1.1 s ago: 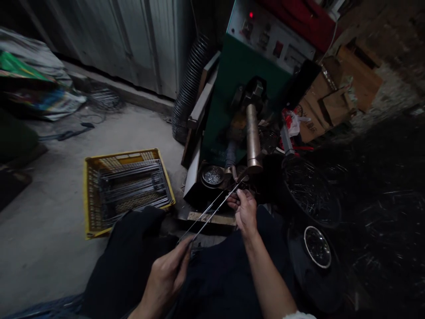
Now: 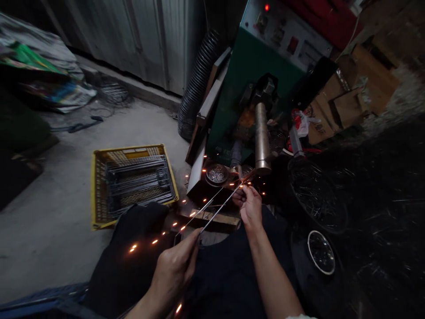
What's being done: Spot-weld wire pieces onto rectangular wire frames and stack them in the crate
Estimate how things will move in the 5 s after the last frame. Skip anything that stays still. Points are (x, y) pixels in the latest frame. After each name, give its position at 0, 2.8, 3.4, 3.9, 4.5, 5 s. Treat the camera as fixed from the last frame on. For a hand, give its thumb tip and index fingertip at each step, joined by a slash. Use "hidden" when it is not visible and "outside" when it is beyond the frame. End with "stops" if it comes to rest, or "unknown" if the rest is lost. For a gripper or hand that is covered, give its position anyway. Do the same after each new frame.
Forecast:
rectangular wire frame: (211, 211) (236, 202) (237, 195) (239, 189) stops
small metal pin: hidden (286, 216) (240, 197) (243, 191) (244, 187) (245, 187)
left hand: (198, 245)/(204, 231) (213, 221)/(210, 223) (220, 210)/(218, 215) (226, 203)/(223, 208) (224, 201)/(225, 204) (230, 196)/(226, 200)
right hand: (243, 185)/(243, 189) (286, 218)/(284, 217) (242, 195)/(239, 200) (245, 189)/(241, 193) (245, 185)/(242, 190) (248, 186)/(243, 190)

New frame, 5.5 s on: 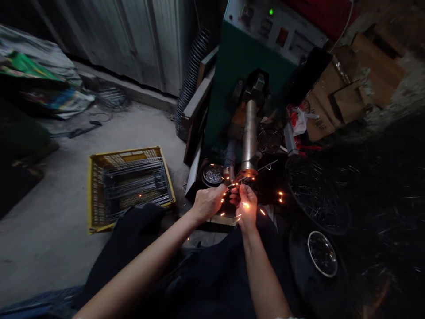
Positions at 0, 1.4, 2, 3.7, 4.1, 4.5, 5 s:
rectangular wire frame: (238, 182) (115, 216) hidden hidden hidden hidden hidden
rectangular wire frame: hidden (118, 303) (156, 295) hidden hidden hidden (219, 251)
left hand: (224, 192)/(222, 194) (91, 226)/(91, 227) (124, 317)/outside unknown
right hand: (243, 186)/(238, 190) (203, 265)/(205, 270) (241, 251)/(238, 250) (306, 207)/(304, 205) (325, 218)/(323, 218) (291, 276)/(297, 265) (297, 261)/(297, 261)

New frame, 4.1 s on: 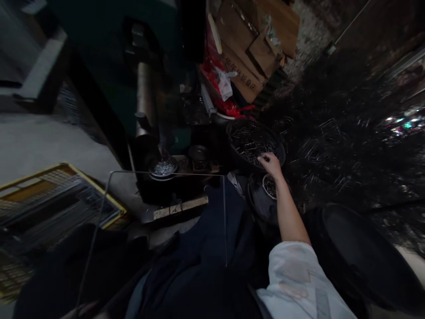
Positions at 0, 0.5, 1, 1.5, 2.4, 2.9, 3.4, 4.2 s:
rectangular wire frame: hidden hidden (168, 225) (184, 229) (185, 230) (182, 227) (183, 219) (186, 216)
small U-shaped wire piece: hidden hidden (238, 209) (187, 198) (175, 183) (169, 177) (170, 171) (170, 169)
right hand: (258, 159)/(258, 160) (240, 211)/(245, 202) (242, 199)/(245, 199) (194, 183)/(198, 187) (175, 169)/(183, 171) (168, 162)/(179, 166) (169, 157)/(180, 160) (169, 155)/(180, 158)

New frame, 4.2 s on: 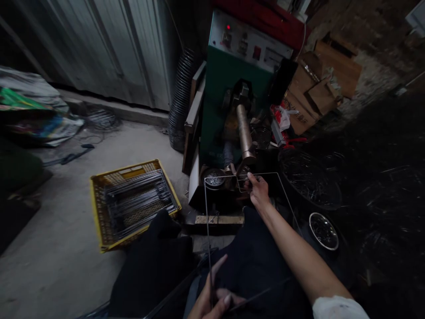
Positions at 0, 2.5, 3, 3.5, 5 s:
rectangular wire frame: (251, 230) (227, 236) (228, 226) (230, 218) (240, 212)
small U-shaped wire piece: (244, 184) (228, 189) (233, 183) (238, 179) (236, 171)
left hand: (228, 295)/(220, 257) (204, 313)/(192, 275) unknown
right hand: (249, 173)/(252, 177) (256, 176)/(257, 177) (308, 244)/(310, 243) (319, 249)/(316, 242) (261, 260)/(249, 244)

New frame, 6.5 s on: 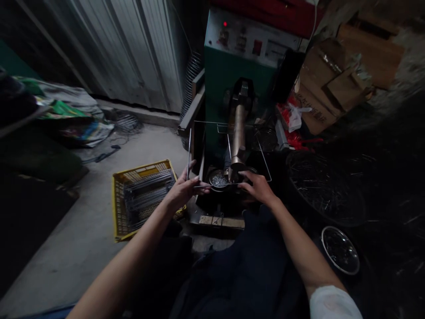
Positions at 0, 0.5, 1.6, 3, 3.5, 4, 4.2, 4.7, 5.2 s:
rectangular wire frame: (227, 154) (225, 153) (224, 152) hidden hidden (242, 218) (230, 221) (203, 214) (205, 212)
small metal pin: hidden hidden hidden hidden hidden (308, 217) (253, 204) (228, 195) (230, 192)
right hand: (240, 185)/(238, 173) (238, 183)/(237, 169) (264, 170)/(263, 170) (304, 225)/(303, 230) (337, 236)/(335, 233) (308, 215)/(306, 217) (255, 202)/(255, 207) (227, 195)/(229, 197) (230, 193)/(232, 194)

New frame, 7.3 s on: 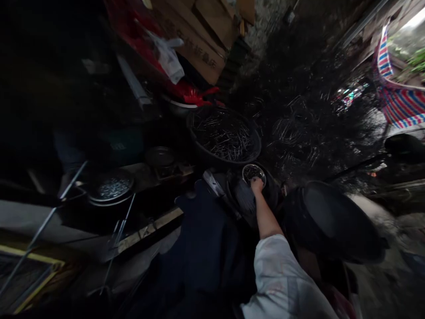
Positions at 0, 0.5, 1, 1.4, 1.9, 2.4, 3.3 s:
rectangular wire frame: hidden hidden hidden (65, 229) (50, 235) (53, 223) (64, 198)
small metal pin: hidden hidden (214, 179) (53, 252) (46, 240) (47, 225) (62, 214)
right hand: (252, 175)/(253, 175) (253, 174)/(253, 173) (211, 181)/(212, 180) (35, 258)/(61, 254) (28, 244)/(52, 242) (35, 228)/(59, 225) (46, 217)/(73, 213)

